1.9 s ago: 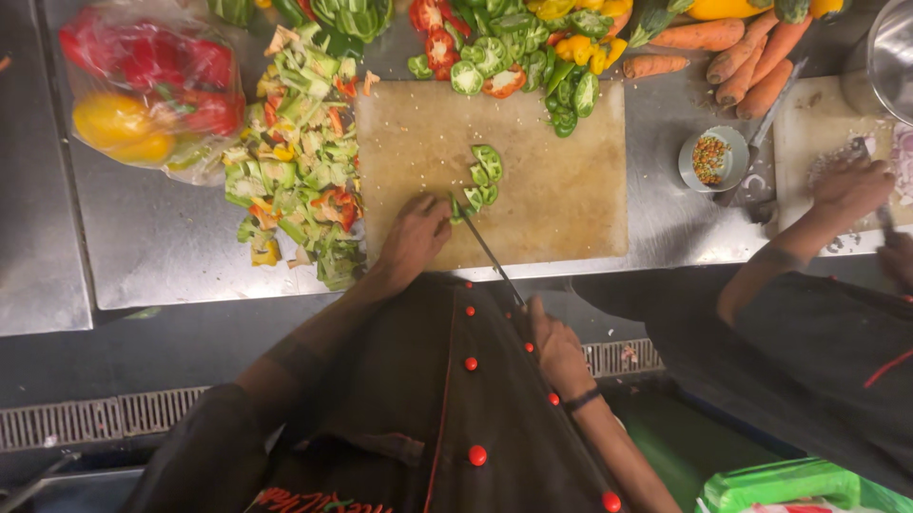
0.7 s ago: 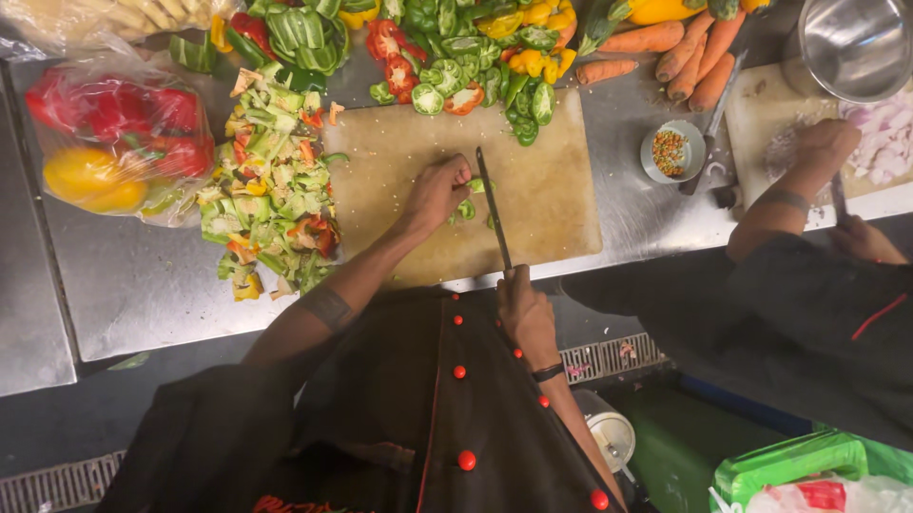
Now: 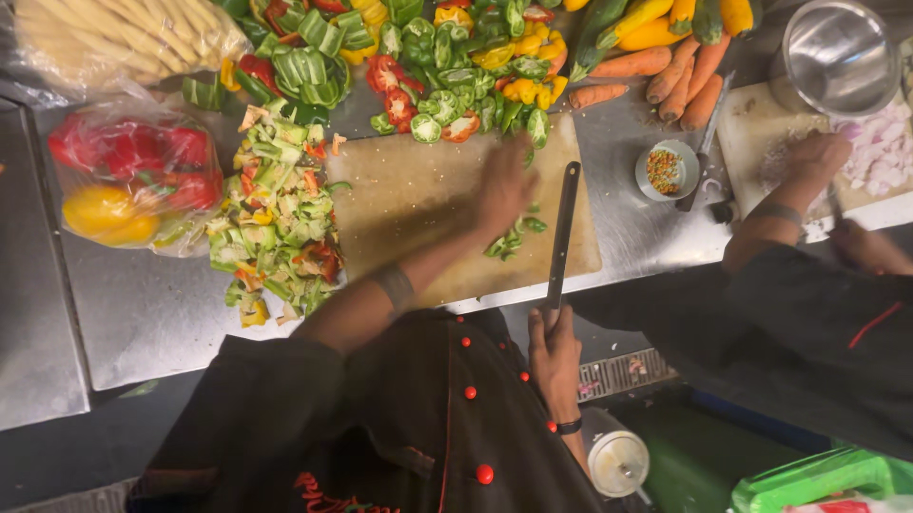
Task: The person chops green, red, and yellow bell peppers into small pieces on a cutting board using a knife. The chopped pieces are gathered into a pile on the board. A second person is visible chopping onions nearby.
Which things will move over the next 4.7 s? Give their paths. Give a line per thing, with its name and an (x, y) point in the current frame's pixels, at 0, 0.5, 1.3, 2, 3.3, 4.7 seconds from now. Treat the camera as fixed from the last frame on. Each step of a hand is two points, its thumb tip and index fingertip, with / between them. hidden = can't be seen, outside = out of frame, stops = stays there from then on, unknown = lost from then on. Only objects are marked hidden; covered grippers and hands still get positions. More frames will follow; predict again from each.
long black knife: (562, 245) (528, 223) (501, 262) (491, 267) (495, 262) (488, 236)
green pepper top: hidden hidden (478, 216) (466, 228) (458, 211) (458, 199)
left hand: (526, 170)/(520, 137) (448, 104)/(451, 77) (466, 220)/(464, 203) (461, 233)/(461, 219) (449, 219)/(444, 207) (455, 197)/(453, 185)
right hand: (536, 313)/(547, 320) (522, 292)/(532, 293) (511, 312)/(524, 308) (502, 321)/(517, 318) (508, 328)/(519, 320) (496, 291)/(506, 290)

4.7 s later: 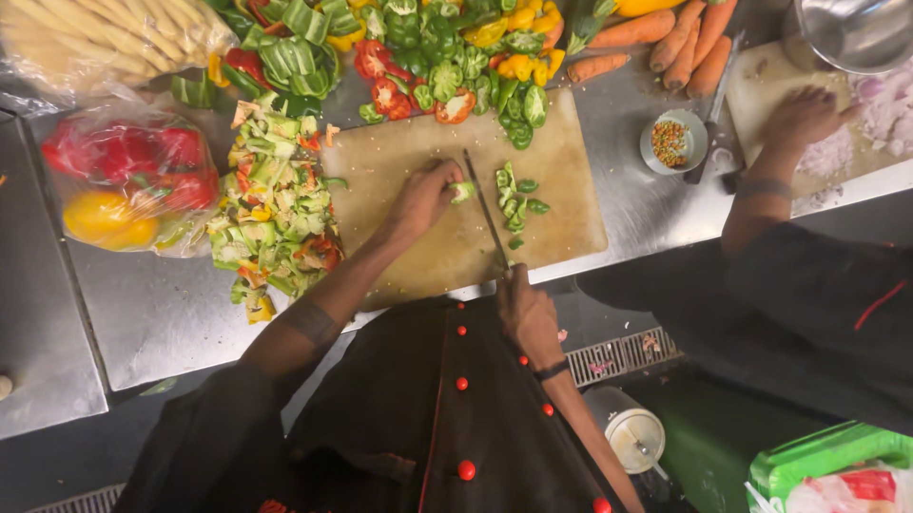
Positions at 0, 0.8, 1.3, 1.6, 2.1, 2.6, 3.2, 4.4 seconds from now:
long black knife: (492, 228) (496, 248) (493, 266) (495, 256) (494, 265) (486, 266) (491, 235) (497, 247)
green pepper top: (461, 191) (454, 217) (451, 213) (455, 211) (446, 210) (437, 208) hidden hidden
red pepper top: (455, 107) (455, 107) (455, 107) (455, 107) (455, 107) (455, 107) (455, 107) (466, 187)
left hand: (458, 189)/(455, 176) (457, 223)/(451, 208) (451, 221)/(446, 203) (448, 215)/(444, 203) (441, 217)/(438, 202) (435, 216)/(426, 204) (381, 130)/(369, 106) (462, 190)/(461, 168)
right hand: (501, 284)/(512, 283) (509, 310)/(521, 306) (513, 318)/(522, 308) (511, 315)/(520, 313) (514, 321)/(525, 317) (509, 318)/(517, 304) (501, 290)/(510, 283) (505, 291)/(519, 288)

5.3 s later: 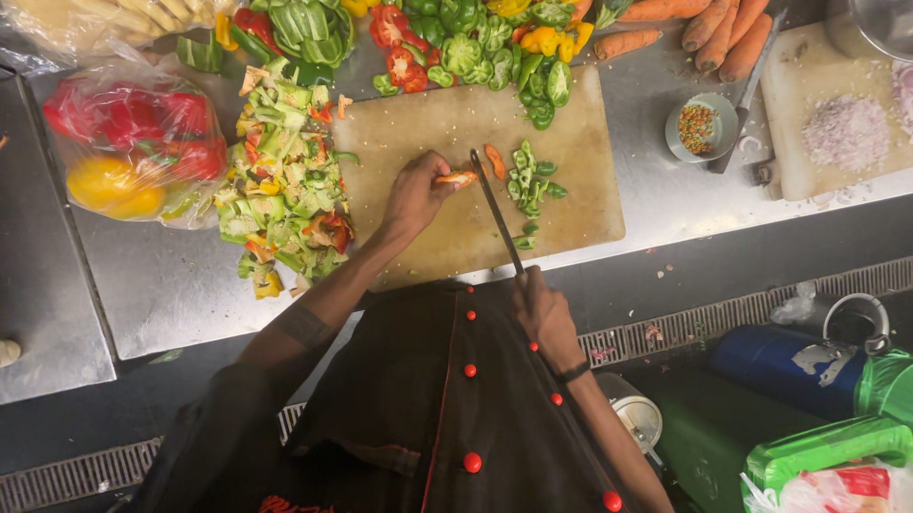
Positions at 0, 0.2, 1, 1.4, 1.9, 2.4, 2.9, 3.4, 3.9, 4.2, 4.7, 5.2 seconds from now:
long black knife: (501, 224) (490, 237) (496, 239) (482, 244) (519, 216) (511, 232) (579, 238) (615, 249) (563, 233) (501, 224) (493, 252) (489, 268)
red pepper top: (455, 178) (446, 180) (437, 182) (416, 179) hidden hidden hidden hidden hidden hidden hidden hidden
green pepper top: (558, 84) (558, 84) (558, 84) (558, 84) (558, 84) (558, 84) (558, 84) (558, 84) (534, 124) (480, 198) (464, 212) (445, 205)
pile of chopped pepper pieces: (531, 184) (531, 184) (531, 184) (531, 184) (531, 184) (531, 184) (541, 202) stops
left hand: (456, 184)/(442, 172) (453, 184)/(438, 171) (433, 188)/(422, 178) (415, 189)/(401, 181) (460, 175)/(469, 150) (484, 178)/(481, 169) (552, 229)/(548, 163) (593, 179)/(607, 126) (525, 131)/(531, 108) (477, 199)/(478, 178) (458, 220)/(457, 203) (444, 210)/(440, 194)
right hand: (516, 289)/(527, 285) (508, 285)/(519, 280) (515, 300)/(522, 289) (513, 306)/(518, 292) (511, 275)/(523, 273) (514, 295)/(529, 282) (553, 304)/(561, 305) (576, 308)/(579, 311) (539, 292)/(559, 274) (509, 289)/(521, 245) (502, 316)/(512, 272) (507, 335)/(514, 287)

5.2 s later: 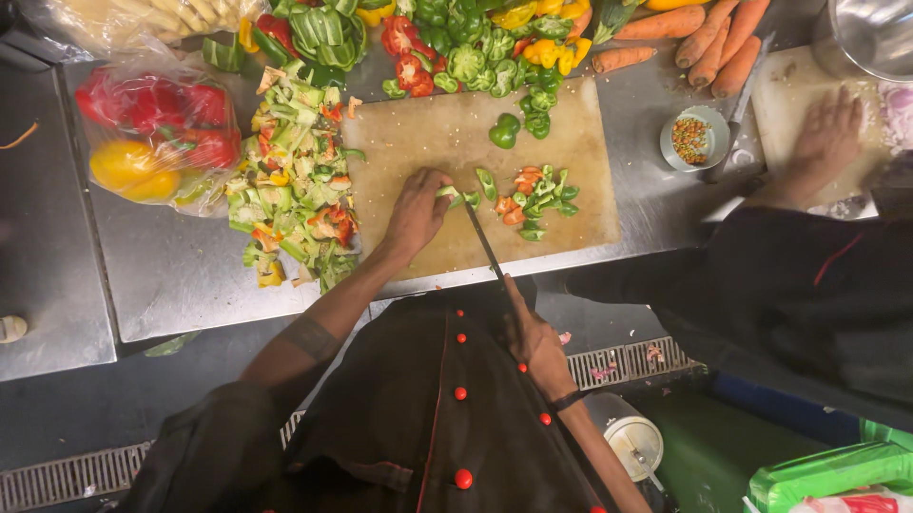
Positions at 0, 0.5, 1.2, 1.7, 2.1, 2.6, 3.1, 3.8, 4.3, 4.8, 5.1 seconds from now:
long black knife: (491, 255) (490, 258) (479, 252) (494, 254) (507, 232) (532, 222) (484, 253) (492, 244) (481, 247) (478, 250) (534, 236)
green pepper top: (449, 194) (449, 196) (431, 200) (376, 194) hidden hidden hidden hidden hidden hidden hidden
dark green pepper piece: (505, 131) (505, 131) (505, 131) (505, 131) (505, 131) (505, 131) (468, 122) (464, 198) (451, 198) (439, 196) hidden
left hand: (449, 197)/(446, 182) (445, 200)/(438, 186) (430, 207)/(418, 198) (386, 202)/(372, 185) (478, 188)/(482, 174) (496, 164)/(494, 142) (467, 128)/(466, 115) (455, 198)/(453, 189) (445, 200)/(435, 189) (441, 202)/(435, 194) (483, 197)/(483, 184)
right hand: (506, 322)/(514, 274) (503, 317)/(510, 270) (496, 314)/(501, 266) (509, 317)/(516, 264) (505, 288)/(523, 244) (520, 280)/(548, 234) (507, 309)/(508, 258) (510, 311)/(510, 262) (498, 307)/(499, 259) (498, 314)/(499, 261) (529, 300)/(553, 256)

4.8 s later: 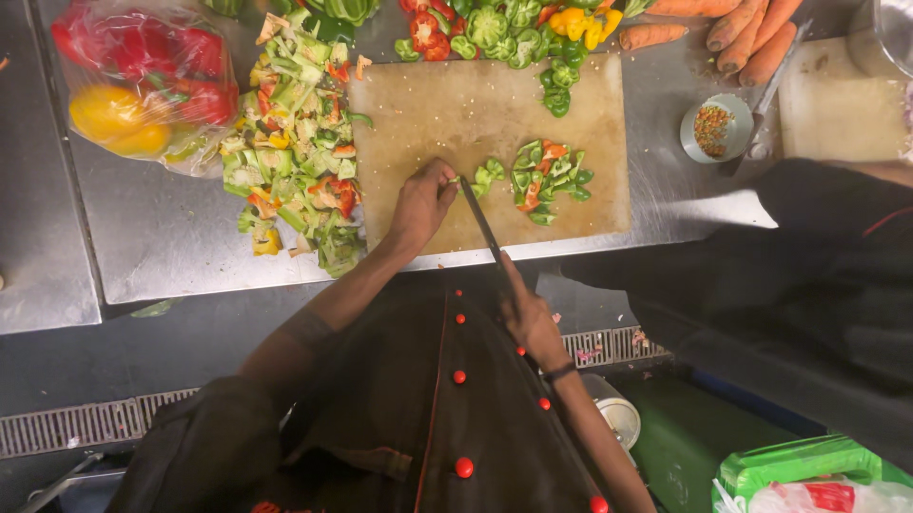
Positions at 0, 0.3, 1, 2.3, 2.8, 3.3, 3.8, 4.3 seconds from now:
long black knife: (489, 238) (549, 229) (585, 223) (487, 216) (499, 235) (482, 225) (560, 209) (629, 232)
green pepper piece: (556, 101) (556, 101) hidden (464, 177) (456, 172) (448, 161) hidden hidden
left hand: (455, 185)/(449, 176) (499, 183)/(500, 169) (576, 103)/(584, 85) (458, 185)/(455, 170) (451, 177)/(447, 164) (446, 171)/(439, 163) (502, 182)/(479, 140) (601, 82)/(597, 57)
right hand: (504, 305)/(510, 252) (537, 294)/(566, 251) (555, 283)/(596, 248) (499, 281)/(506, 232) (508, 296)/(517, 247) (497, 287)/(500, 237) (544, 277)/(576, 234) (588, 284)/(638, 254)

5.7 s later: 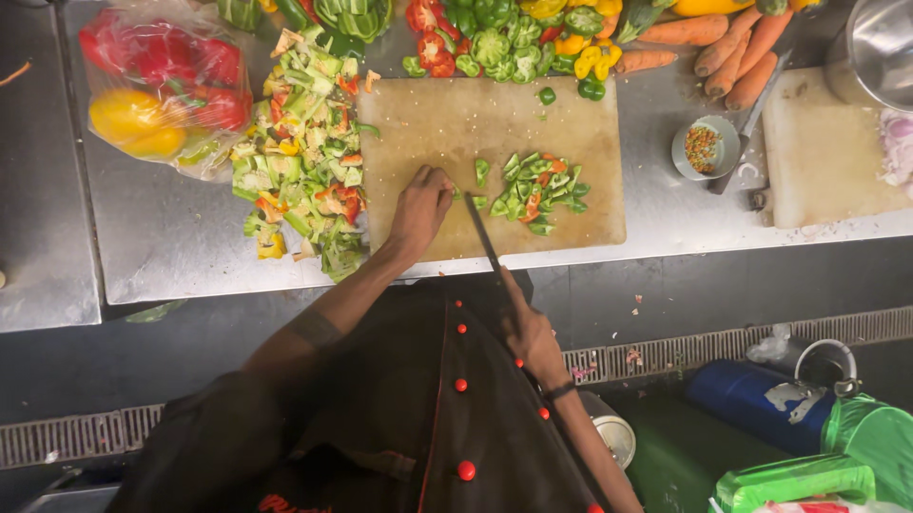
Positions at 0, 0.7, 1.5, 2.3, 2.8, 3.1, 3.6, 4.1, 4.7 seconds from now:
long black knife: (492, 254) (574, 226) (498, 235) (490, 230) (510, 246) (529, 216) (516, 228) (537, 238) (597, 224)
green pepper top: hidden hidden (479, 180) (455, 186) (459, 189) (458, 190) hidden hidden hidden
left hand: (448, 193)/(446, 188) (509, 39)/outside (471, 180)/(469, 166) (444, 193)/(440, 184) (467, 168)/(470, 151) (478, 172)/(481, 161) (480, 174)/(478, 163) (508, 179)/(505, 143) (545, 69)/(573, 37)
right hand: (505, 320)/(511, 266) (547, 283)/(588, 245) (502, 287)/(510, 235) (502, 296)/(508, 245) (516, 312)/(529, 261) (519, 278)/(544, 229) (520, 288)/(529, 237) (533, 303)/(554, 251) (570, 289)/(610, 244)

